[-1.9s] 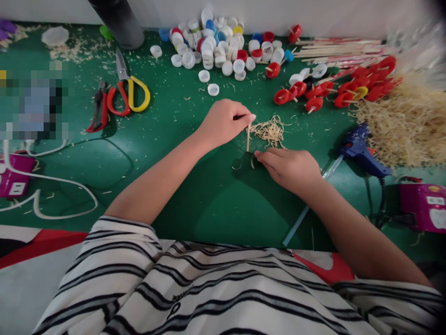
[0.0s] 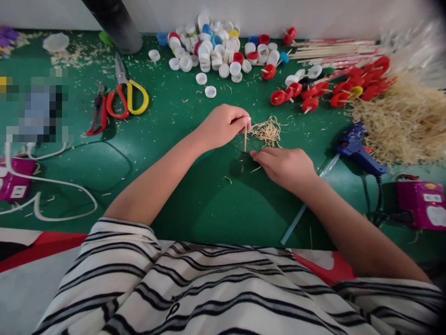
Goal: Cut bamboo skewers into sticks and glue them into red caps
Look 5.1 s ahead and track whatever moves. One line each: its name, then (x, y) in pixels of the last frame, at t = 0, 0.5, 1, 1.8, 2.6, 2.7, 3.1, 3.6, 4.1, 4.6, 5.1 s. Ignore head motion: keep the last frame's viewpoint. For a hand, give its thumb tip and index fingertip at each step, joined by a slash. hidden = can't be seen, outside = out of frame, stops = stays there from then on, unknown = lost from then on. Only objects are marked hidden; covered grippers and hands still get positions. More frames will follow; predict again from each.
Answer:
black craft knife: (252, 154) (251, 140) (253, 149) (252, 144) (252, 147) (251, 153) (251, 142) (252, 154) (252, 147) (247, 152) (251, 142)
left hand: (248, 119)/(246, 132) (248, 119)/(247, 133) (250, 117)/(248, 132) (250, 119)/(248, 132) (251, 118)/(247, 131) (251, 119)/(247, 131) (253, 120)/(243, 131) (254, 120)/(242, 131) (253, 120)/(239, 130) stops
right hand: (258, 157)/(258, 161) (256, 143)/(256, 149) (258, 154)/(258, 158) (257, 150)/(259, 156) (255, 150)/(259, 156) (256, 155)/(258, 160) (256, 146)/(259, 152) (258, 156)/(258, 159) (257, 152)/(260, 158) (251, 151)/(253, 156) (256, 145)/(257, 151)

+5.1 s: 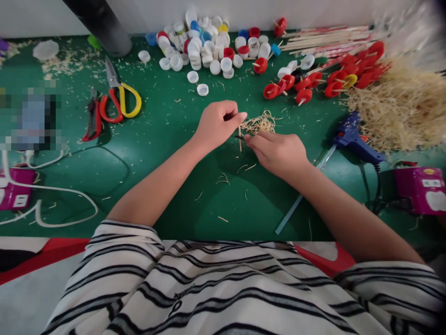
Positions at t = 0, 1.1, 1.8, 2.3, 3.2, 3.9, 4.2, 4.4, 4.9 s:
short bamboo stick: (240, 137) (240, 137) (239, 136) (239, 136) (237, 132) (215, 104) (217, 103) (222, 106) (225, 114)
black craft knife: (246, 139) (274, 148) (221, 259) (248, 192) (244, 164) (196, 191) (253, 137) (269, 132) (263, 145)
left hand: (247, 114)/(230, 125) (249, 115)/(230, 124) (243, 113)/(228, 125) (248, 111)/(228, 124) (245, 106)/(224, 120) (200, 63)/(197, 96) (215, 75)/(214, 101) (218, 75)/(212, 105) (217, 73)/(208, 104)
right hand: (251, 141)/(252, 147) (266, 155)/(260, 145) (219, 268)/(222, 268) (246, 197)/(243, 190) (246, 168)/(245, 170) (205, 193)/(201, 192) (252, 142)/(247, 141) (270, 138)/(265, 136) (263, 150)/(256, 147)

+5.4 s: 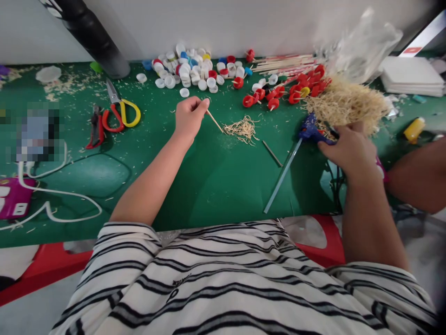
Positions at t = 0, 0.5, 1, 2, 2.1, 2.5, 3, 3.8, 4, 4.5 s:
short bamboo stick: (215, 121) (215, 123) (215, 139) hidden hidden hidden hidden hidden hidden hidden
black craft knife: (329, 138) (328, 162) (373, 158) hidden hidden hidden hidden hidden hidden hidden
blue hot glue gun: (313, 131) (310, 151) (353, 141) (326, 146) (323, 148) (320, 146) stops
left hand: (210, 95)/(202, 113) (209, 101)/(204, 115) (217, 123)/(211, 132) (302, 143)/(279, 135) (301, 142)/(279, 136) (286, 133)/(278, 141) (292, 131)/(278, 137) (279, 135)/(275, 141) (284, 134)/(279, 137) (283, 139)/(281, 139)
right hand: (318, 140)/(327, 130) (317, 165)/(320, 158) (341, 163)/(349, 161) (329, 173)/(316, 170) (325, 173)/(315, 170) (321, 172)/(313, 171) (318, 171)/(309, 169) stops

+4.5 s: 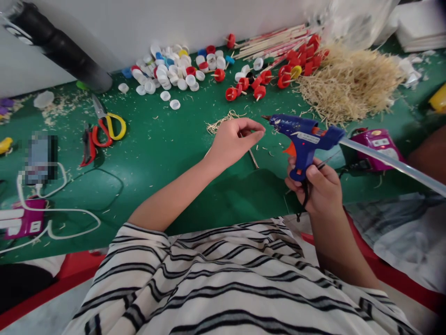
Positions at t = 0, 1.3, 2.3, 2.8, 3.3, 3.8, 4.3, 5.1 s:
blue hot glue gun: (305, 137) (297, 140) (297, 140) (297, 142) (299, 141) (295, 143) (301, 136) (329, 166)
left hand: (265, 133)/(265, 134) (285, 119)/(271, 140) (283, 118)/(271, 138) (271, 121)/(266, 131) (277, 133)/(275, 141) (277, 129)/(269, 138) (266, 130)/(263, 141) (209, 144)/(205, 147)
right hand: (304, 167)/(296, 162) (296, 168)/(292, 165) (294, 169)/(292, 164) (293, 169)/(293, 164) (295, 169)/(291, 164) (288, 170)/(287, 164) (297, 170)/(297, 159) (330, 185)/(336, 182)

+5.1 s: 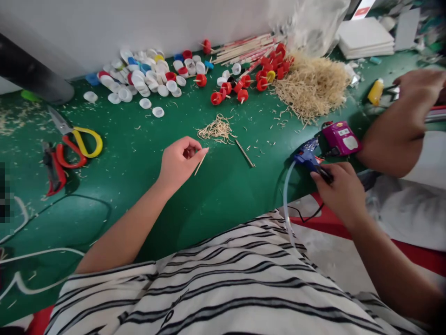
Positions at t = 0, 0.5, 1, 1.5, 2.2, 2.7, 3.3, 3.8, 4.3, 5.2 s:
black craft knife: (322, 172) (309, 167) (314, 156) (265, 153) (274, 155) (245, 136) (305, 139) (275, 114) (302, 92) (293, 134)
thin metal rod: (244, 152) (244, 152) (244, 152) (244, 152) (236, 145) (159, 132) (161, 147) (162, 147) (169, 152) (173, 154)
left hand: (204, 150)/(200, 153) (205, 165)/(206, 168) (201, 161)/(207, 162) (210, 165)/(207, 166) (245, 147)/(242, 153) (151, 120)/(150, 126) (150, 131)/(149, 143) (156, 133)/(153, 150) (161, 136)/(163, 143) (171, 137)/(173, 145)
right hand: (313, 173)/(316, 169) (300, 168)/(309, 165) (305, 157)/(308, 152) (264, 154)/(260, 157) (275, 155)/(270, 156) (245, 137)/(245, 141) (305, 134)/(301, 140) (277, 113)/(274, 115) (301, 91)/(301, 88) (296, 134)/(293, 134)

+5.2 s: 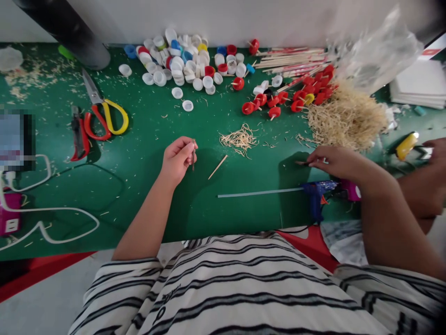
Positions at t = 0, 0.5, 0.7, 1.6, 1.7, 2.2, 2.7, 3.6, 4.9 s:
short bamboo stick: (217, 167) (217, 167) (217, 167) (217, 167) (217, 167) (224, 150) (232, 128) (234, 130) (230, 125)
black craft knife: (310, 163) (294, 144) (294, 133) (255, 125) (256, 125) (257, 123) (246, 139) (243, 140) (255, 143)
thin metal rod: (193, 155) (195, 156) (195, 156) (193, 137) (198, 140) (196, 146) hidden hidden hidden
left hand: (197, 143)/(195, 148) (198, 143)/(195, 147) (198, 144)/(196, 148) (193, 135)/(194, 137) (201, 139)/(200, 135) (227, 147)/(226, 147) (235, 117)/(235, 115) (236, 121)/(239, 120) (231, 113)/(230, 111)
right hand: (313, 163)/(309, 163) (291, 141)/(291, 137) (294, 139)/(291, 136) (255, 129)/(257, 126) (255, 131)/(257, 128) (260, 130)/(259, 128) (246, 140)/(247, 141) (245, 142)/(238, 144) (253, 143)/(247, 142)

